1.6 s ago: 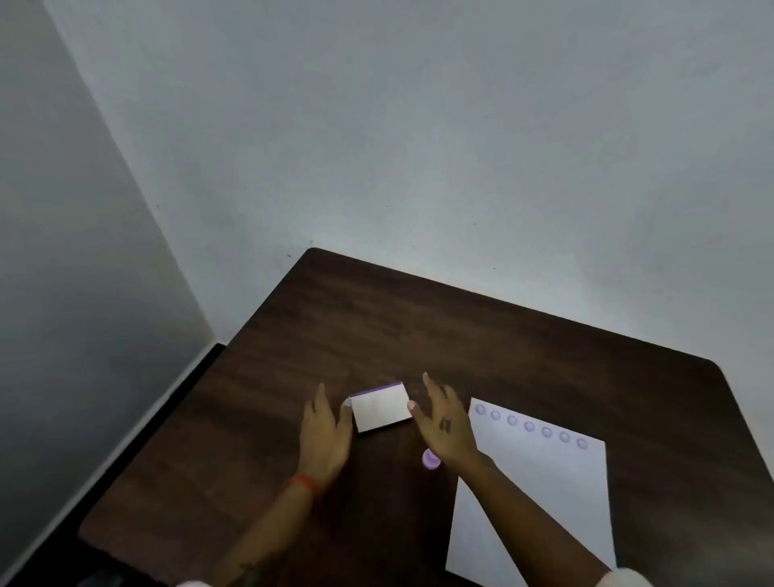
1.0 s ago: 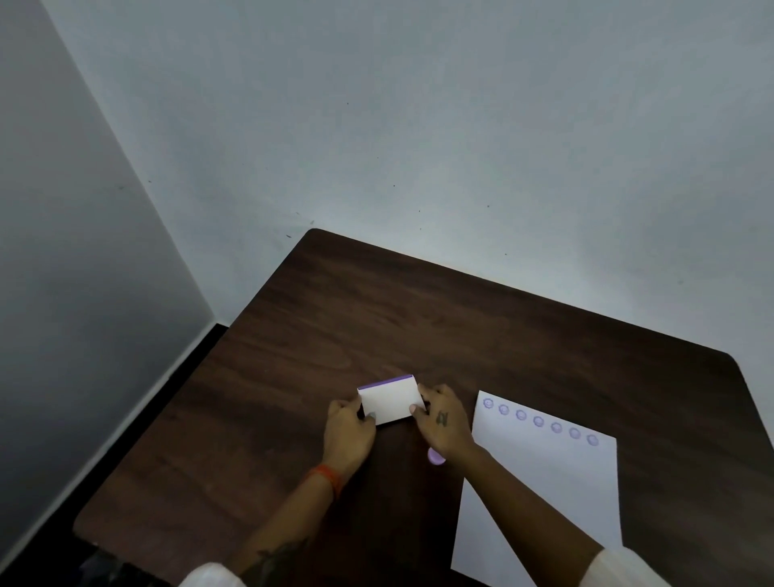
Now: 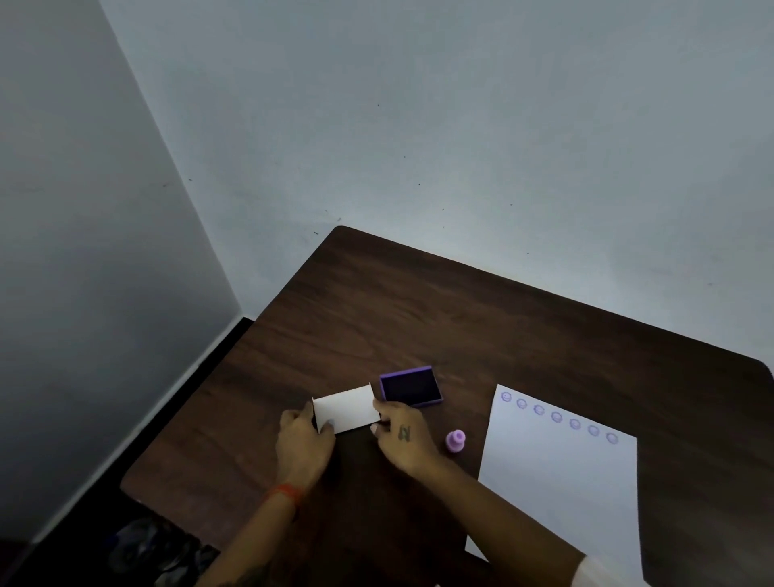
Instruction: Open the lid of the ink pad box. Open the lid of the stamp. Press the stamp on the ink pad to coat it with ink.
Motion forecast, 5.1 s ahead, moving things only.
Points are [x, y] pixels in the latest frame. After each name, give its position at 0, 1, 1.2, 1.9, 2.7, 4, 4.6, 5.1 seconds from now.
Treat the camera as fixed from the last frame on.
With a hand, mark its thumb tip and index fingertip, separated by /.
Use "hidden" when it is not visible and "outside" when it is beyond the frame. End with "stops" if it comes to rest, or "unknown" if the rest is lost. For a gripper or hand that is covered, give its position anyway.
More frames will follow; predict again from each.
small pink stamp: [456, 439] [456, 441] [457, 431] [461, 421] [475, 401] [394, 394] [395, 392] [392, 385]
round pink stamp cap: [455, 445] [451, 438] [451, 436] [447, 427] [442, 443] hidden hidden [440, 443]
left hand: [329, 420]/[309, 400] [450, 445]/[452, 431] [457, 440]/[456, 425] [456, 435]/[455, 415] [445, 438]/[437, 412] [398, 407]/[382, 362] stops
right hand: [373, 425]/[376, 394] [448, 436]/[450, 434] [454, 427]/[452, 426] [458, 416]/[458, 413] [481, 408]/[472, 393] [396, 401]/[386, 376] [398, 394]/[391, 378] [398, 385]/[390, 373]

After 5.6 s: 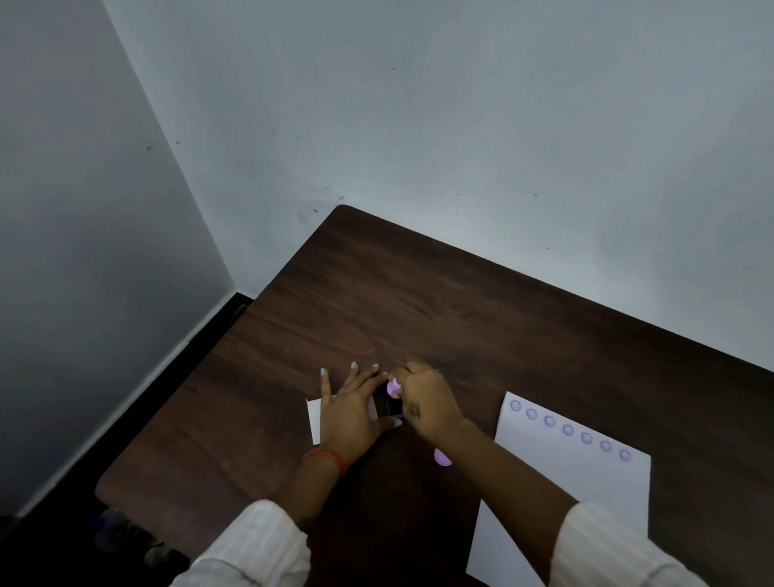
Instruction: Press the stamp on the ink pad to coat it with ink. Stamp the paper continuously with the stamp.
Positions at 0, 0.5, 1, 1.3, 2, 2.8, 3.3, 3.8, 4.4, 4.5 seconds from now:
small pink stamp: [395, 387] [403, 402] [402, 401] [421, 392] [415, 396] [428, 395] [441, 383] [544, 447] [552, 440] [551, 437]
left hand: [400, 415]/[386, 366] [400, 414]/[385, 365] [401, 415]/[386, 365] [400, 414]/[385, 363] [398, 413]/[384, 364] [399, 414]/[385, 363] [400, 412]/[384, 362] [412, 410]/[389, 355] [506, 443]/[513, 386] [507, 445]/[515, 385]
right hand: [403, 392]/[395, 383] [406, 402]/[396, 385] [402, 408]/[396, 383] [420, 389]/[417, 386] [418, 402]/[410, 385] [427, 394]/[421, 384] [439, 385]/[435, 377] [549, 455]/[533, 437] [556, 447]/[542, 432] [555, 443]/[542, 430]

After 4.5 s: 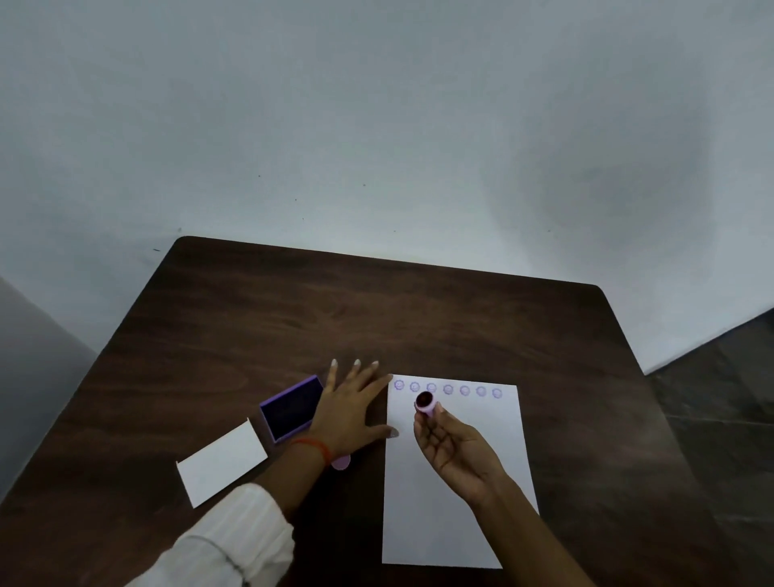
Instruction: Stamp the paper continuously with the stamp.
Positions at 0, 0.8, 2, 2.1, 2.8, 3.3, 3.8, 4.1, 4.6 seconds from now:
small pink stamp: [426, 404] [467, 393] [512, 382] [509, 382] [488, 381] stops
left hand: [397, 425]/[392, 367] [399, 425]/[389, 365] [456, 444]/[450, 376] stops
right hand: [429, 409]/[417, 401] [469, 397]/[458, 392] [511, 384]/[508, 376] [504, 383]/[506, 375] [486, 380]/[486, 376] [483, 384]/[485, 374] [481, 390]/[481, 375] stops

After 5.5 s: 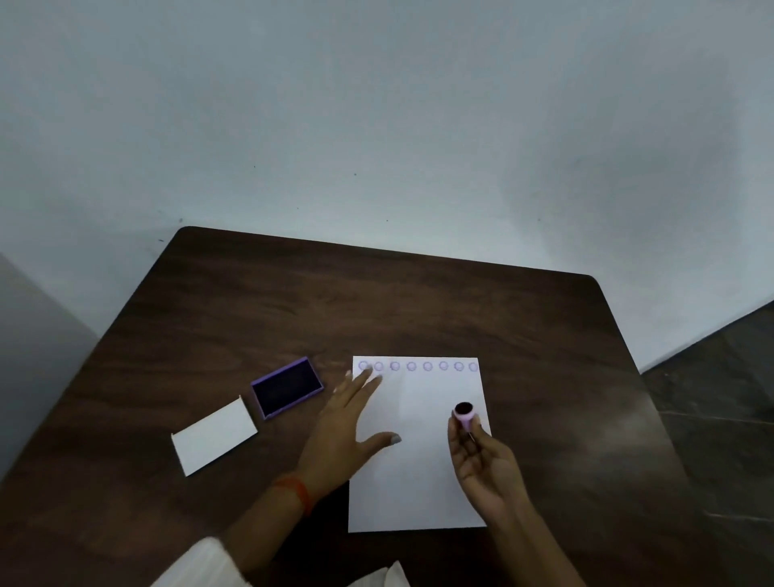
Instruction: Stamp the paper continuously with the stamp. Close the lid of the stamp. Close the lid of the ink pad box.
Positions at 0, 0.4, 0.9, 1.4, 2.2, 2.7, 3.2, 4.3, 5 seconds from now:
small pink stamp: [464, 414] [431, 446] [423, 446] [372, 432] [355, 439] [345, 440] [330, 418] [329, 407] [329, 407]
round pink stamp cap: [325, 433] [325, 433] [329, 436] [340, 439] [337, 446] [327, 449] [321, 424] [326, 414] [326, 414]
left hand: [402, 431]/[378, 367] [338, 463]/[323, 417] [334, 444]/[329, 423] [346, 441]/[343, 419] [344, 454]/[345, 433] [337, 454]/[335, 438] [306, 458]/[296, 417] [194, 465]/[174, 439] [199, 463]/[173, 443]
right hand: [466, 417]/[456, 411] [435, 449]/[424, 447] [426, 450]/[415, 447] [367, 428]/[367, 421] [341, 433]/[348, 432] [333, 438]/[332, 440] [320, 408]/[321, 421] [281, 438]/[276, 416] [243, 446]/[246, 410]

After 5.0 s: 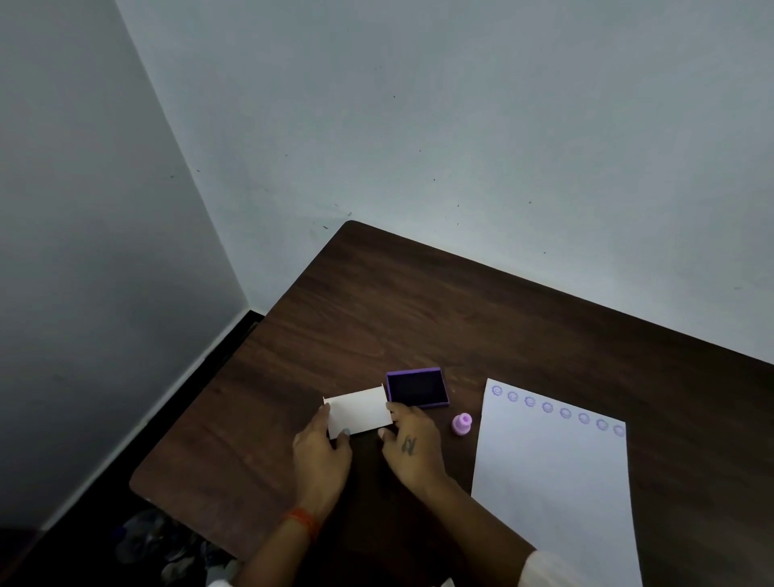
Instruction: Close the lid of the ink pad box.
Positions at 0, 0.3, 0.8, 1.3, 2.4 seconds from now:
white rectangular ink pad lid: [359, 411] [374, 392] [418, 384] [417, 395] [415, 391]
left hand: [344, 432]/[324, 406] [355, 414]/[337, 385] [408, 399]/[388, 376] [409, 410]/[388, 387] [392, 398]/[384, 378]
right hand: [381, 430]/[386, 398] [403, 405]/[408, 379] [443, 387]/[447, 382] [441, 395]/[448, 388] [440, 388]/[445, 384]

